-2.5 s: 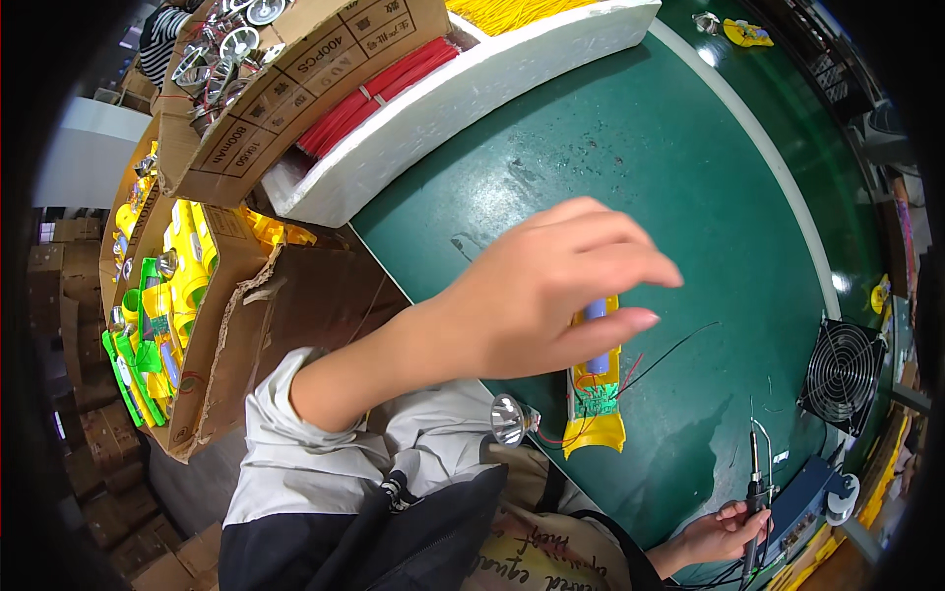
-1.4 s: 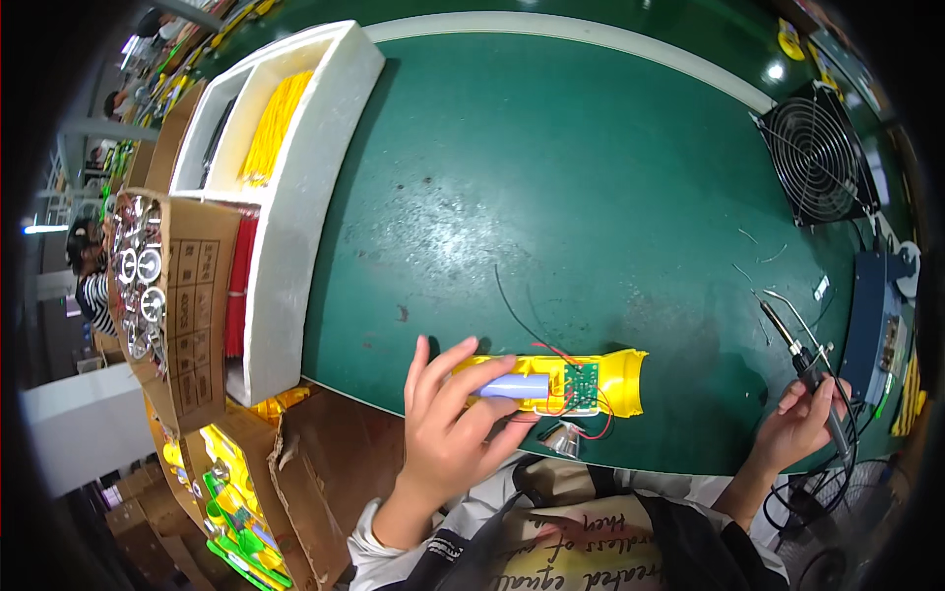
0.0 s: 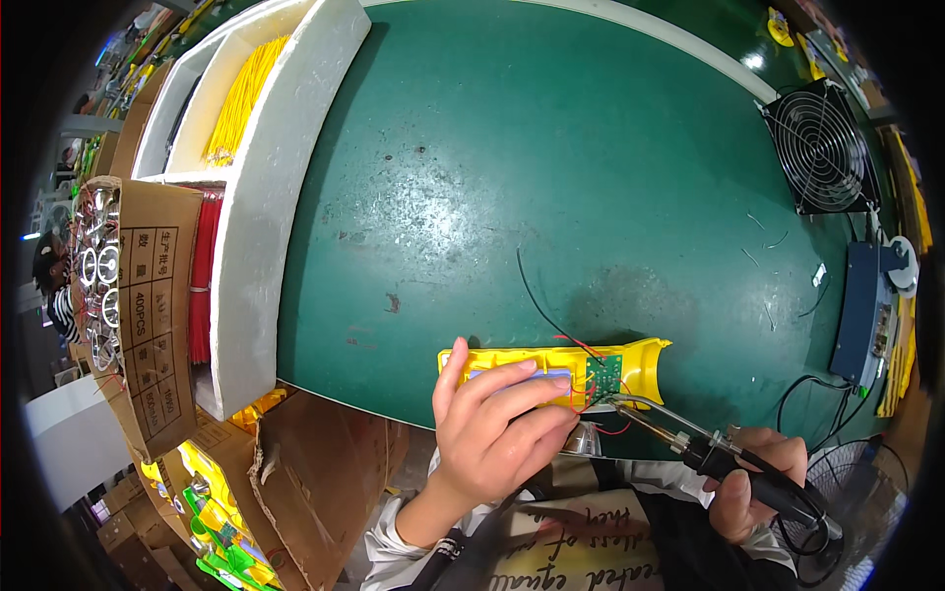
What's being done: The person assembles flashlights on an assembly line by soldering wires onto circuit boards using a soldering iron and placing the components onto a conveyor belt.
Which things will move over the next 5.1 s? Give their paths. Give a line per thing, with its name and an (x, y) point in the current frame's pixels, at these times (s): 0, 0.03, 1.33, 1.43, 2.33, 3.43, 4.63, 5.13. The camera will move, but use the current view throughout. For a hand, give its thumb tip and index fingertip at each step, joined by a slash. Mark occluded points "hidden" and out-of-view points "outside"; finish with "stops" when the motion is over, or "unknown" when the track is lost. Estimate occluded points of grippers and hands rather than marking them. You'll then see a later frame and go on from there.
soldering iron with solder feed tube: (715, 460) (715, 460) (713, 462) (716, 461) (714, 456) (751, 452) (805, 414) (810, 418)
left hand: (562, 416)/(561, 416) (563, 416)/(560, 415) (555, 411)/(549, 418) (557, 411)/(549, 418) (559, 416)/(551, 417) (556, 414)/(552, 417) (699, 467)/(704, 456) (741, 269)/(751, 252)
right hand: (714, 481)/(749, 457) (714, 480)/(749, 458) (713, 484)/(747, 455) (714, 485)/(750, 455) (722, 471)/(750, 447) (779, 464)/(778, 449) (818, 423)/(815, 417) (821, 430)/(818, 421)

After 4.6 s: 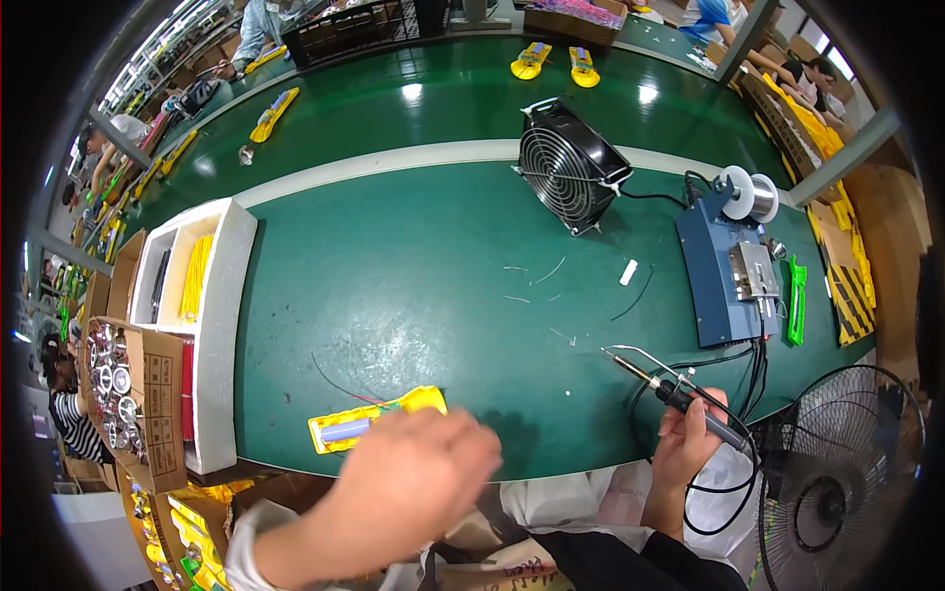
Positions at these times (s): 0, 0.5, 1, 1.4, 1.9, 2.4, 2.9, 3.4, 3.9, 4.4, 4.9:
soldering iron with solder feed tube: (678, 397) (702, 398) (704, 401) (724, 442) (797, 339) (802, 331) (794, 325) (792, 342) (792, 331) (817, 338) (741, 375)
white oval LED plate: hidden hidden hidden (830, 286) (830, 286) (830, 286) (830, 286) (815, 288) (812, 248) (782, 366) (544, 394)
left hand: (482, 466)/(478, 455) (535, 308)/(541, 289) (512, 299)/(508, 291) (546, 299)/(547, 288) (816, 256)/(801, 243) (791, 221)/(787, 221) (800, 246)/(800, 244) (805, 280)/(809, 283) (802, 238)/(800, 237) (725, 351)/(726, 340) (533, 409)/(524, 400)
right hand: (698, 398)/(696, 394) (721, 401)/(717, 395) (723, 407)/(721, 400) (740, 458)/(737, 450) (797, 346)/(798, 341) (796, 323)/(806, 323) (786, 322)/(803, 322) (786, 337)/(799, 337) (790, 326)/(804, 324) (817, 326)/(817, 322) (774, 391)/(768, 372)

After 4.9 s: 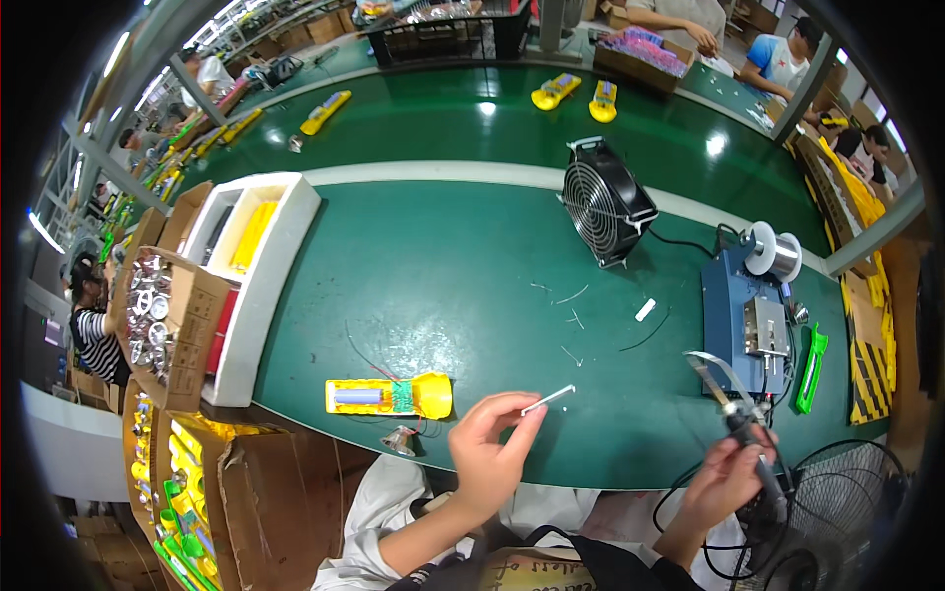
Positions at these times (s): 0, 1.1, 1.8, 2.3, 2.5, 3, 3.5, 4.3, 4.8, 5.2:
soldering iron with solder feed tube: (741, 428) (659, 452) (682, 462) (701, 464) (645, 456) (627, 412) (561, 382) (563, 419) (582, 423) (600, 411)
white oval LED plate: (548, 399) (568, 403) (573, 391) (652, 321) stops
left hand: (536, 414)/(529, 402) (551, 416)/(542, 408) (564, 400)/(558, 392) (628, 409)/(625, 401) (627, 437)/(639, 438) (613, 392)/(632, 392) (557, 386)/(561, 371) (569, 442)/(560, 400) (586, 448)/(575, 398) (603, 433)/(587, 401)
right hand: (769, 449)/(768, 431) (684, 457)/(676, 449) (700, 475)/(698, 463) (690, 476)/(704, 473) (634, 463)/(656, 448) (612, 453)/(647, 425) (713, 552)/(709, 524) (733, 387)/(812, 350) (749, 380)/(813, 338) (768, 389)/(827, 340)

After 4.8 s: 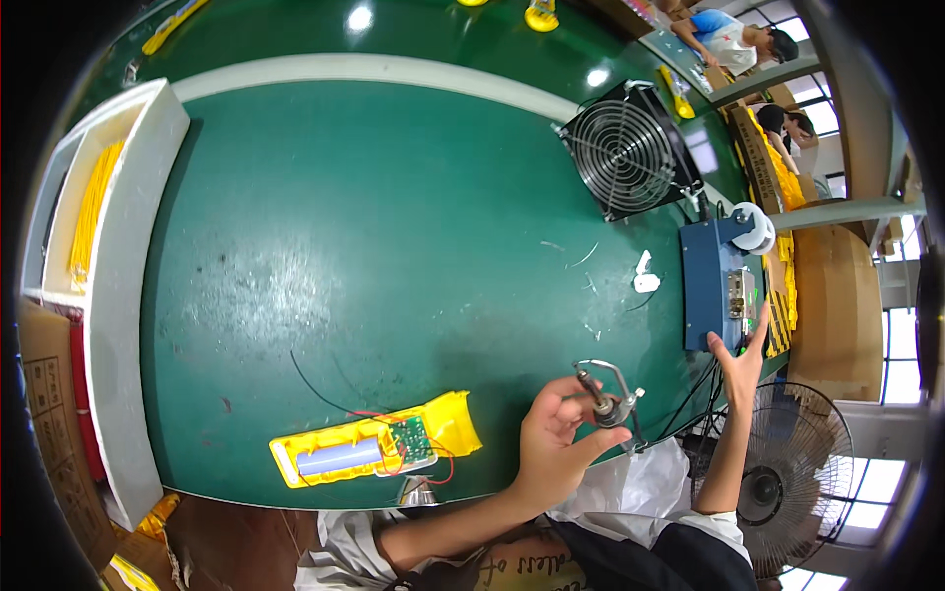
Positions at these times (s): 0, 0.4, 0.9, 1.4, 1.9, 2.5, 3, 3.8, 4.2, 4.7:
soldering iron with solder feed tube: (610, 411) (627, 396) (631, 382) (618, 375) (563, 379) (559, 404) (554, 411) (551, 416) (565, 439) (566, 440)
short piece of solder wire: hidden hidden hidden hidden hidden hidden (586, 338) (638, 326) (629, 348) (623, 362)
left hand: (619, 436)/(595, 385) (636, 418)/(606, 384) (643, 400)/(609, 380) (627, 395)/(596, 386) (578, 385)/(567, 362) (570, 411)/(534, 403) (567, 417)/(530, 412) (561, 432)/(534, 405) (557, 451)/(566, 417) (558, 450)/(566, 424)
right hand: (715, 336)/(766, 302) (726, 341)/(774, 304) (736, 330)/(774, 295) (717, 329)/(771, 304) (662, 324)/(669, 306) (641, 311)/(645, 300) (603, 337)/(609, 325) (648, 330)/(658, 314) (640, 353)/(650, 347) (637, 371)/(652, 363)

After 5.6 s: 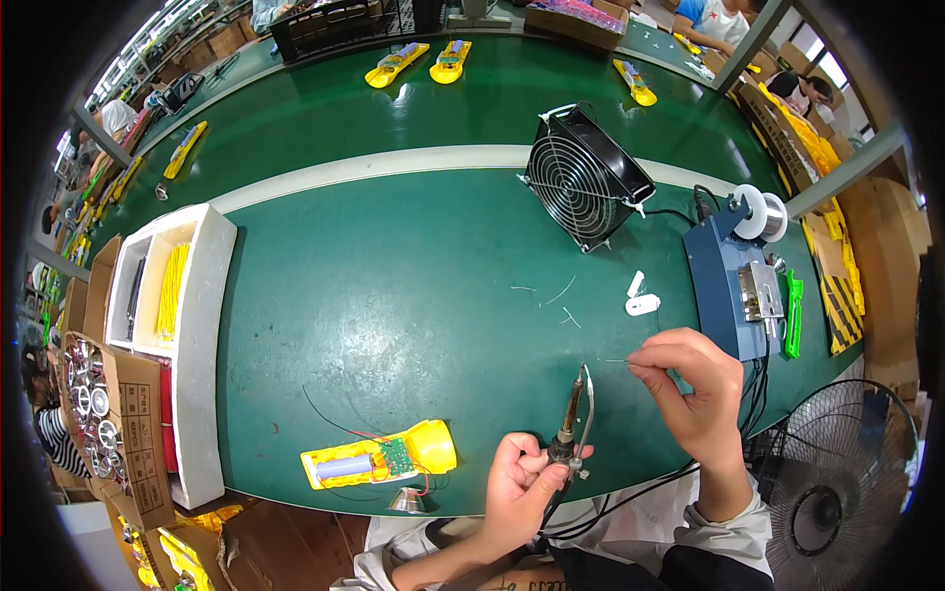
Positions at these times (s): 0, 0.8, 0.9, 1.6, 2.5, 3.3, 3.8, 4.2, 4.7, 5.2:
soldering iron with solder feed tube: (561, 452) (567, 455) (567, 455) (580, 447) (571, 443) (563, 433) (653, 395) (676, 365) (632, 314) (587, 296)
short piece of solder wire: (614, 361) (607, 362) (608, 362) (624, 381) (636, 352) hidden hidden hidden hidden hidden
left hand: (559, 463)/(541, 453) (563, 468)/(541, 458) (562, 469)/(541, 459) (586, 465)/(544, 462) (581, 457)/(543, 461) (567, 447)/(547, 455) (649, 419)/(618, 429) (696, 389)/(681, 361) (576, 520)/(574, 491) (398, 497)/(393, 488)
right hand: (641, 366)/(643, 355) (626, 374)/(629, 363) (628, 373)/(631, 362) (649, 391)/(657, 380) (657, 363)/(673, 362) (646, 476)/(646, 468) (587, 487)/(585, 458) (673, 373)/(690, 342) (682, 327)/(637, 298) (587, 313)/(590, 275)

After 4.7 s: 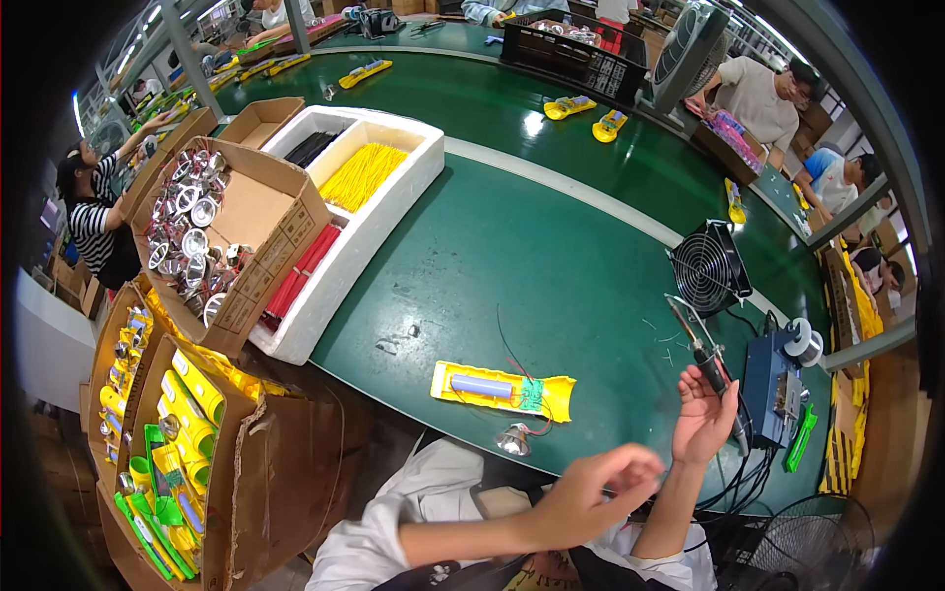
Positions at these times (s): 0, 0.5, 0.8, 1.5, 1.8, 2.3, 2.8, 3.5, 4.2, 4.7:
soldering iron with solder feed tube: (712, 368) (692, 343) (687, 375) (659, 422) (636, 438) (629, 443) (623, 443) (621, 443) (642, 442) (614, 447)
left hand: (649, 485)/(653, 463) (496, 437)/(502, 425) (500, 441)/(507, 428) (501, 431)/(505, 424) (500, 430)/(506, 420) (500, 434)/(509, 421) (497, 440)/(512, 422) (496, 438)/(512, 421) (496, 438)/(511, 422) (497, 431)/(508, 419)
right hand: (740, 386)/(718, 359) (690, 353)/(697, 332) (711, 377)/(694, 365) (674, 423)/(681, 419) (648, 441)/(661, 431) (635, 448)/(653, 435) (629, 449)/(648, 435) (627, 450)/(647, 434) (645, 451)/(666, 434) (610, 463)/(638, 437)

